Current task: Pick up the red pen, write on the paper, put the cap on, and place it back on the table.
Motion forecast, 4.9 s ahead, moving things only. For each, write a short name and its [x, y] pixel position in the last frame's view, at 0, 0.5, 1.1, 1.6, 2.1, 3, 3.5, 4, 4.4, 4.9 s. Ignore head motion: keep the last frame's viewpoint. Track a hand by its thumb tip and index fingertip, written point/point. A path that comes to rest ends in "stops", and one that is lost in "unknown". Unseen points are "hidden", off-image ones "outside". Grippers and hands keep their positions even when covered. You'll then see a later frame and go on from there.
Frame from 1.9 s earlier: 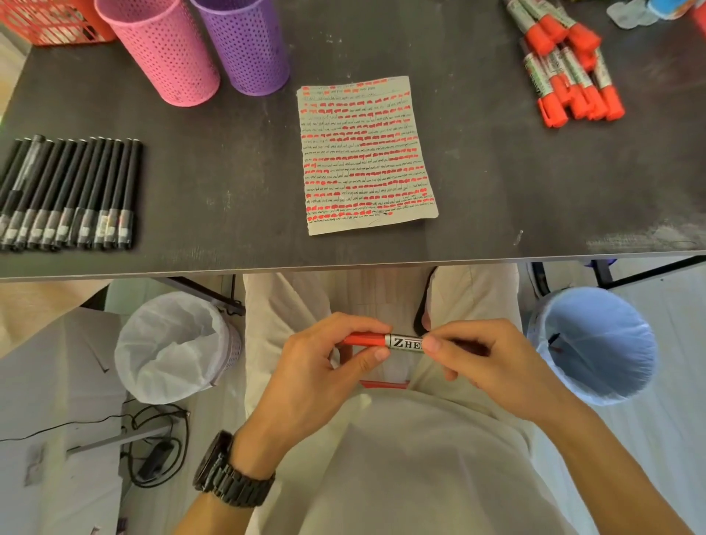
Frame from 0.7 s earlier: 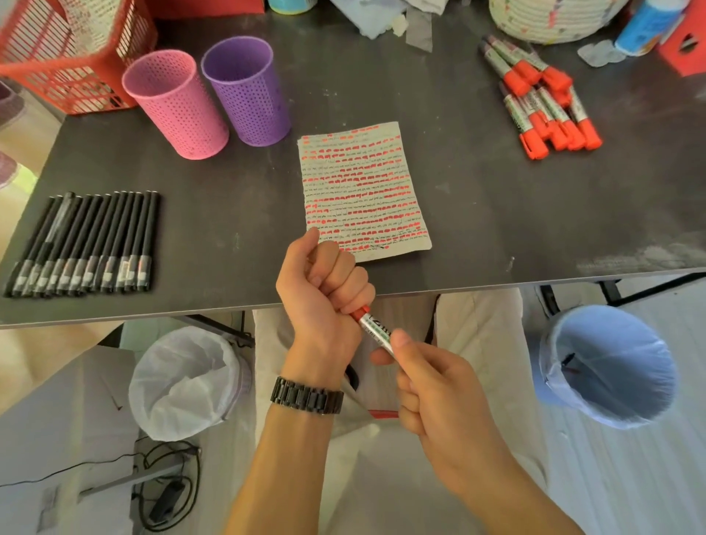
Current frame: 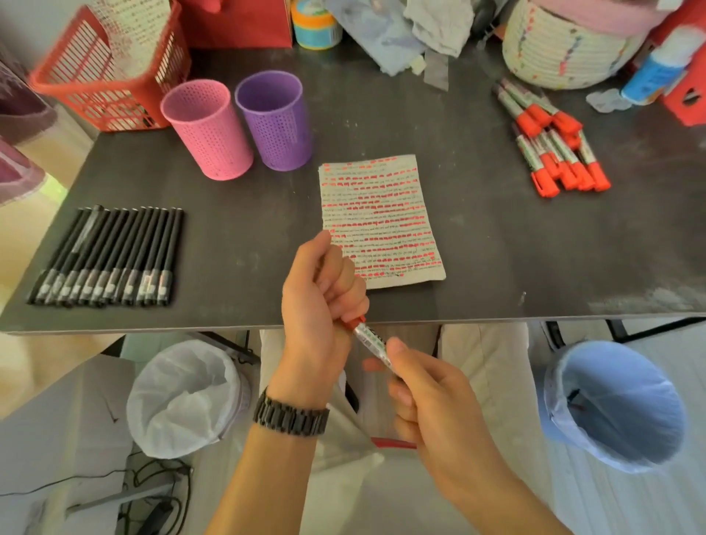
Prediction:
red marker pen: [373, 344] [451, 267] [573, 239] [552, 248] stops
red marker pen: [535, 162] [535, 162] [535, 162] [535, 162] [535, 162] [523, 155] [397, 231] [457, 288] [477, 313] [509, 321]
red marker cap: [545, 184] [545, 184] [545, 184] [545, 184] [545, 184] [544, 171] [424, 281] [427, 314] [429, 340] [431, 368]
left hand: [334, 236]/[319, 290] [400, 284]/[415, 276] [355, 233]/[348, 201] [361, 247]/[354, 219] [360, 241]/[354, 211] [359, 238]/[352, 207] [408, 241]/[424, 241] [440, 300]/[454, 317] [429, 292]/[437, 342] [404, 320]/[405, 381]
right hand: [393, 339]/[363, 371] [457, 273]/[449, 266] [548, 239]/[559, 242] [532, 246]/[550, 250] [548, 184]/[560, 181] [538, 173]/[541, 165] [425, 304]/[422, 282] [463, 269]/[436, 276] [497, 272]/[484, 294] [524, 257]/[549, 317]

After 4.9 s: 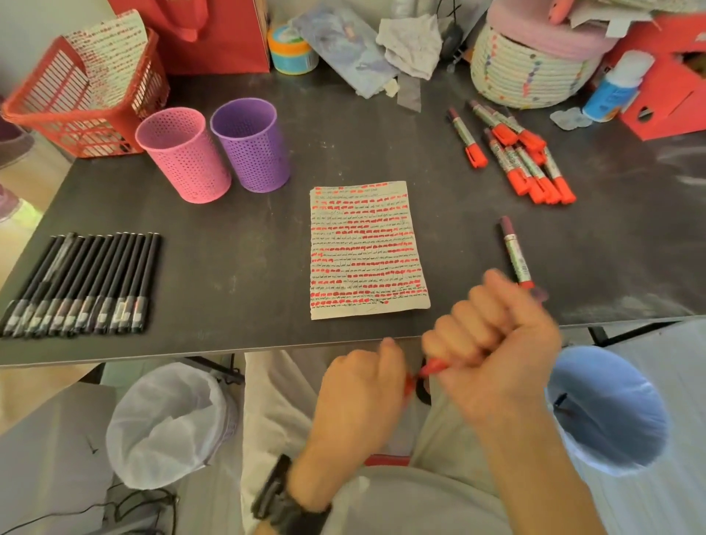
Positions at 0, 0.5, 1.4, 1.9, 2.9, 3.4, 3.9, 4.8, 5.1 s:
red marker pen: [480, 336] [453, 255] [445, 276] [444, 276] [459, 274] [457, 399] [461, 403] [418, 405] [406, 402]
red marker cap: [409, 385] [375, 355] [390, 362] [389, 362] [385, 363] [366, 409] [371, 405] [373, 408] [363, 386]
left hand: [381, 338]/[384, 400] [396, 331]/[384, 333] [402, 332]/[399, 312] [402, 332]/[401, 312] [403, 340]/[402, 319] [387, 410]/[370, 400] [390, 416]/[390, 396] [390, 415]/[393, 394] [390, 404]/[384, 372]
right hand: [490, 273]/[516, 331] [468, 209]/[421, 248] [412, 266]/[423, 285] [411, 266]/[422, 285] [422, 249]/[435, 275] [444, 389]/[441, 394] [455, 391]/[452, 406] [436, 381]/[422, 390] [413, 408]/[397, 405]

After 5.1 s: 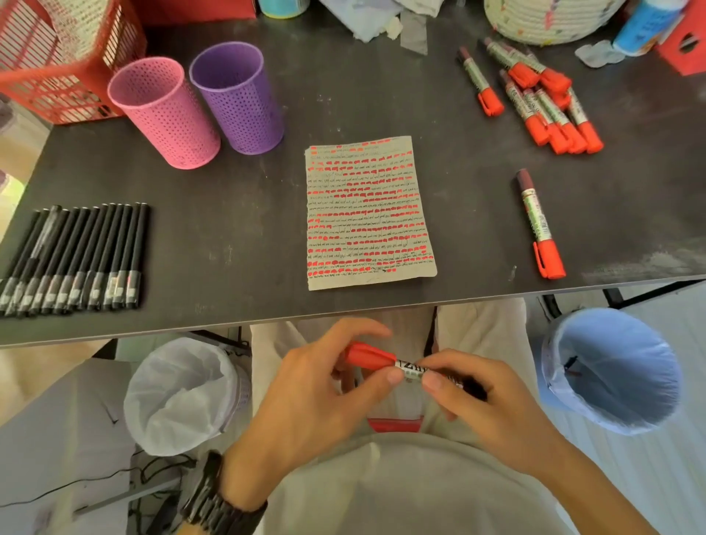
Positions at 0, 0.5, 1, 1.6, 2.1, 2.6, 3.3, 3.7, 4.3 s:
red marker pen: [416, 372] [417, 286] [419, 296] [476, 207] [598, 144] [590, 206] [569, 213] [553, 219] [553, 219]
red marker cap: [370, 356] [389, 277] [391, 286] [392, 234] [534, 230] [586, 258] [574, 259] stops
left hand: [398, 374]/[392, 342] [338, 156]/[333, 230] [314, 174]/[328, 258] [368, 236]/[392, 230] [358, 222]/[365, 192] [339, 234]/[337, 203] [339, 234]/[336, 204] [339, 233]/[336, 200] [336, 232]/[334, 197]
right hand: [423, 377]/[406, 375] [415, 311]/[400, 315] [414, 309]/[397, 314] [471, 236]/[467, 232] [542, 195]/[542, 167] [564, 224]/[570, 212] [553, 224]/[554, 210] [546, 160]/[544, 155] [471, 110]/[473, 107]

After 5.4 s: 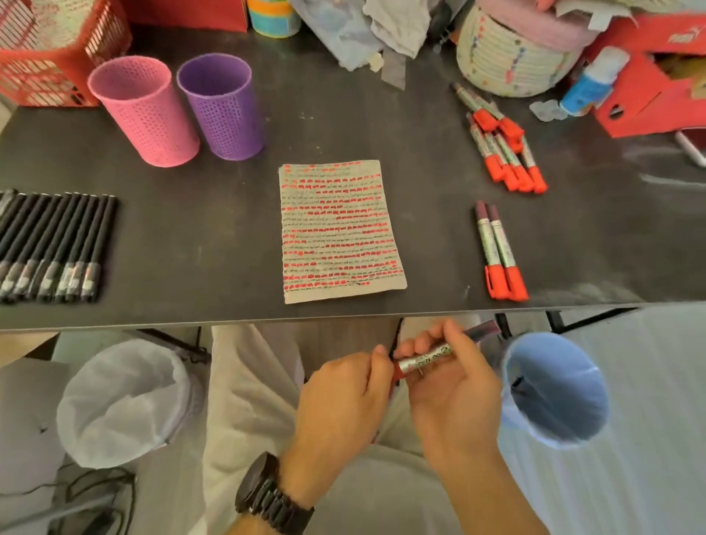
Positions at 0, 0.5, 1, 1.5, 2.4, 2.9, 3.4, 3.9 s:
red marker pen: [430, 356] [439, 363] [470, 259] [443, 241] [427, 253] [428, 253] [460, 250] [438, 369]
red marker cap: [397, 371] [380, 359] [361, 347] [381, 342] [376, 344] [376, 344] [375, 344] [342, 384]
left hand: [381, 342]/[377, 395] [390, 352]/[374, 398] [386, 322]/[358, 362] [385, 316]/[387, 296] [382, 310]/[386, 291] [382, 311]/[384, 292] [384, 317]/[387, 297] [364, 372]/[350, 369]
right hand: [441, 324]/[430, 336] [446, 301]/[468, 352] [514, 215]/[442, 235] [403, 223]/[415, 248] [391, 244]/[402, 265] [394, 242]/[401, 263] [421, 235]/[433, 259] [428, 346]/[404, 361]

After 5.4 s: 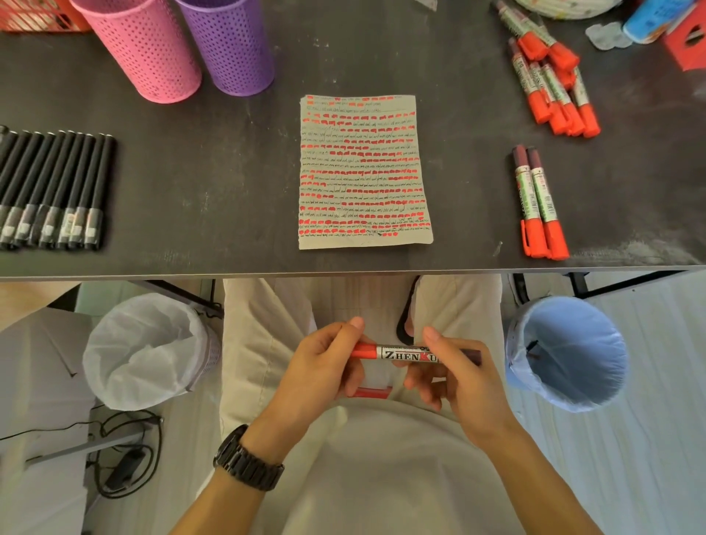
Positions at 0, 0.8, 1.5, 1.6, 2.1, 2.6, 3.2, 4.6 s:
red marker pen: [410, 354] [351, 338] [379, 326] [390, 314] [543, 237] [664, 143] [571, 198] [567, 201]
red marker cap: [362, 350] [315, 313] [386, 290] [399, 285] [467, 262] [589, 214] [573, 243] [570, 239]
left hand: [357, 319]/[372, 354] [230, 252]/[292, 265] [324, 177]/[295, 250] [336, 152]/[304, 231] [464, 248]/[481, 247] [385, 171]/[392, 149] [316, 183]/[312, 158] [321, 171]/[314, 142]
right hand: [427, 325]/[399, 356] [370, 332]/[346, 349] [394, 322]/[375, 364] [401, 307]/[376, 352] [544, 237]/[532, 232] [603, 174]/[621, 140] [553, 206]/[564, 193] [534, 30]/[547, 48]

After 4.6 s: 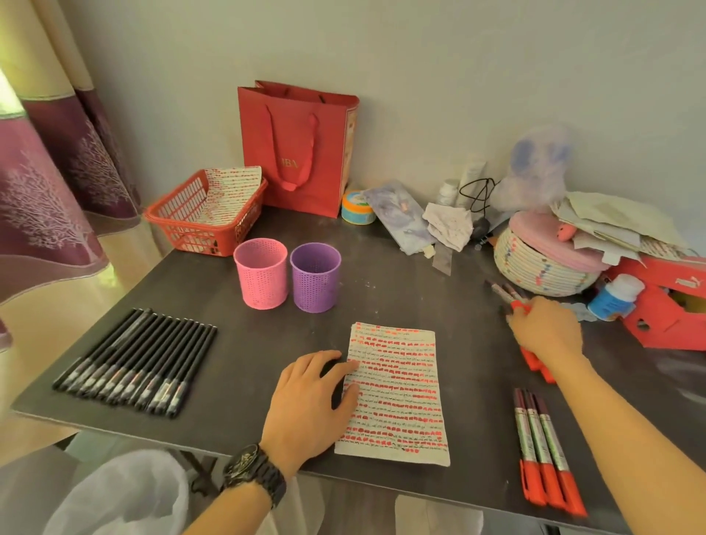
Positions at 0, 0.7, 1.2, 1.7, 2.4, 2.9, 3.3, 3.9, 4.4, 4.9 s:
red marker pen: [509, 300] [398, 489] outside outside [511, 428] [480, 432] [480, 435] [474, 435] [476, 434] [489, 438]
red marker cap: [520, 309] outside outside outside [403, 528] [418, 531] stops
left hand: [358, 383]/[355, 357] [410, 492]/[423, 507] [407, 514]/outside [436, 521]/outside [443, 514]/outside [436, 496]/[435, 470] [435, 496]/[436, 465] [436, 496]/[436, 466] stops
right hand: [517, 306]/[529, 317] outside [471, 506]/[443, 513] [490, 498]/outside [570, 411]/[511, 424] [453, 405]/[455, 421] [448, 414]/[462, 438] [442, 415]/[451, 438] [444, 415]/[455, 441] [455, 415]/[467, 442]

